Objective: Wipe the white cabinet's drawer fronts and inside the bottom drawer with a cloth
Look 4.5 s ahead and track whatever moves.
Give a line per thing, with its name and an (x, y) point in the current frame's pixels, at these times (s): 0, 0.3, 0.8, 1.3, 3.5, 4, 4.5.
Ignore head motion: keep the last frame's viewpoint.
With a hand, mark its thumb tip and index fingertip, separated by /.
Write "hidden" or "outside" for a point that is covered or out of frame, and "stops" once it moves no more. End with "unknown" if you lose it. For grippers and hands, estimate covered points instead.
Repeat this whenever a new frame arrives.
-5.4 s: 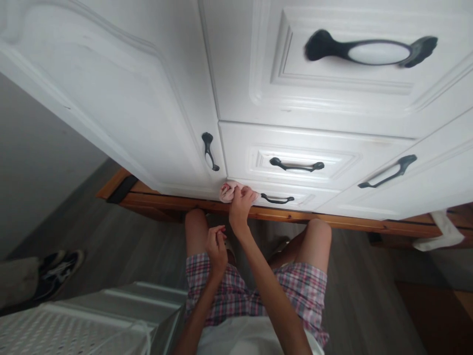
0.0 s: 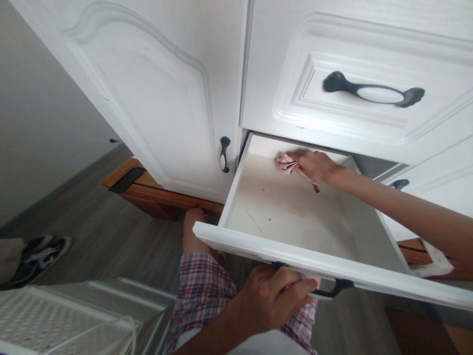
pink and red cloth: (288, 163) (280, 165) (291, 220) (313, 181) (254, 160) (243, 209) (256, 161)
right hand: (298, 163)/(288, 157) (291, 164)/(281, 159) (307, 222)/(289, 218) (327, 180)/(310, 179) (241, 162)/(244, 161) (236, 228)/(238, 216) (269, 162)/(260, 161)

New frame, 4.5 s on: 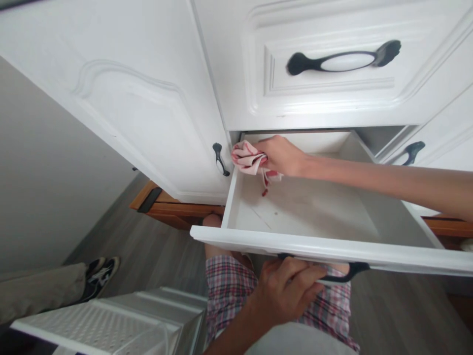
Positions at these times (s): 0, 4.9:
pink and red cloth: (251, 160) (409, 181)
white drawer with black handle: (316, 249) (301, 160)
left hand: (321, 289)/(323, 271) (289, 182)/(302, 175)
right hand: (263, 158)/(255, 159) (380, 191)/(427, 177)

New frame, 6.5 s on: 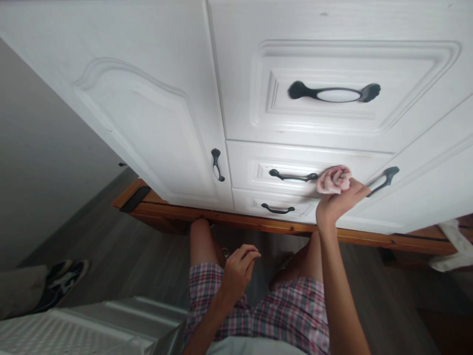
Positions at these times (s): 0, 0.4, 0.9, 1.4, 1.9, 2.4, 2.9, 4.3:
pink and red cloth: (334, 180) (349, 173) (327, 270) (335, 277) (344, 284) (383, 284) (353, 226) (248, 199)
white drawer with black handle: (278, 206) (278, 206) (278, 206) (276, 207) (278, 209) (278, 230) (277, 242) (276, 268)
left hand: (249, 257)/(261, 258) (245, 253)/(256, 254) (264, 231)/(272, 219) (273, 225)/(277, 209) (273, 225)/(277, 212) (272, 253)/(278, 237) (275, 273)/(278, 251) (283, 291)/(286, 277)
right hand: (339, 176)/(346, 177) (342, 175)/(355, 169) (321, 265)/(328, 262) unknown

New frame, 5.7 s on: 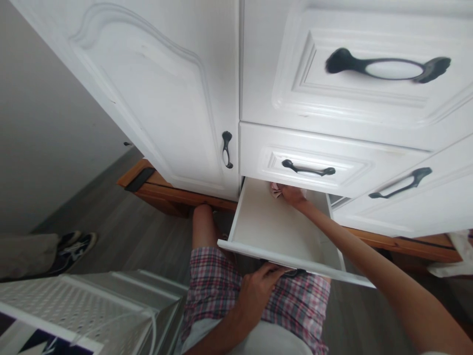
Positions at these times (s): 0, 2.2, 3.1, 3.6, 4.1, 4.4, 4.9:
pink and red cloth: (276, 190) (297, 243) (265, 213) (249, 199) (245, 232) (244, 233) (277, 242)
right hand: (281, 189)/(276, 184) (306, 250)/(300, 240) unknown

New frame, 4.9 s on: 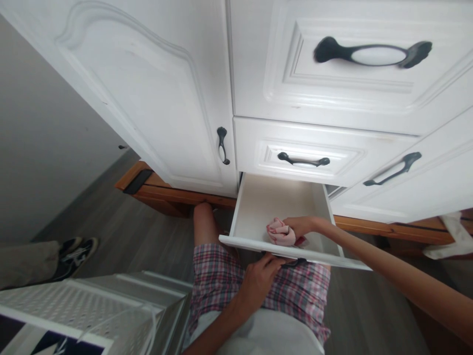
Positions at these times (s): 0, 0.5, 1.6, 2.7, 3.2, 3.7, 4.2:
pink and red cloth: (278, 234) (311, 241) (294, 187) hidden hidden (252, 184) (244, 228)

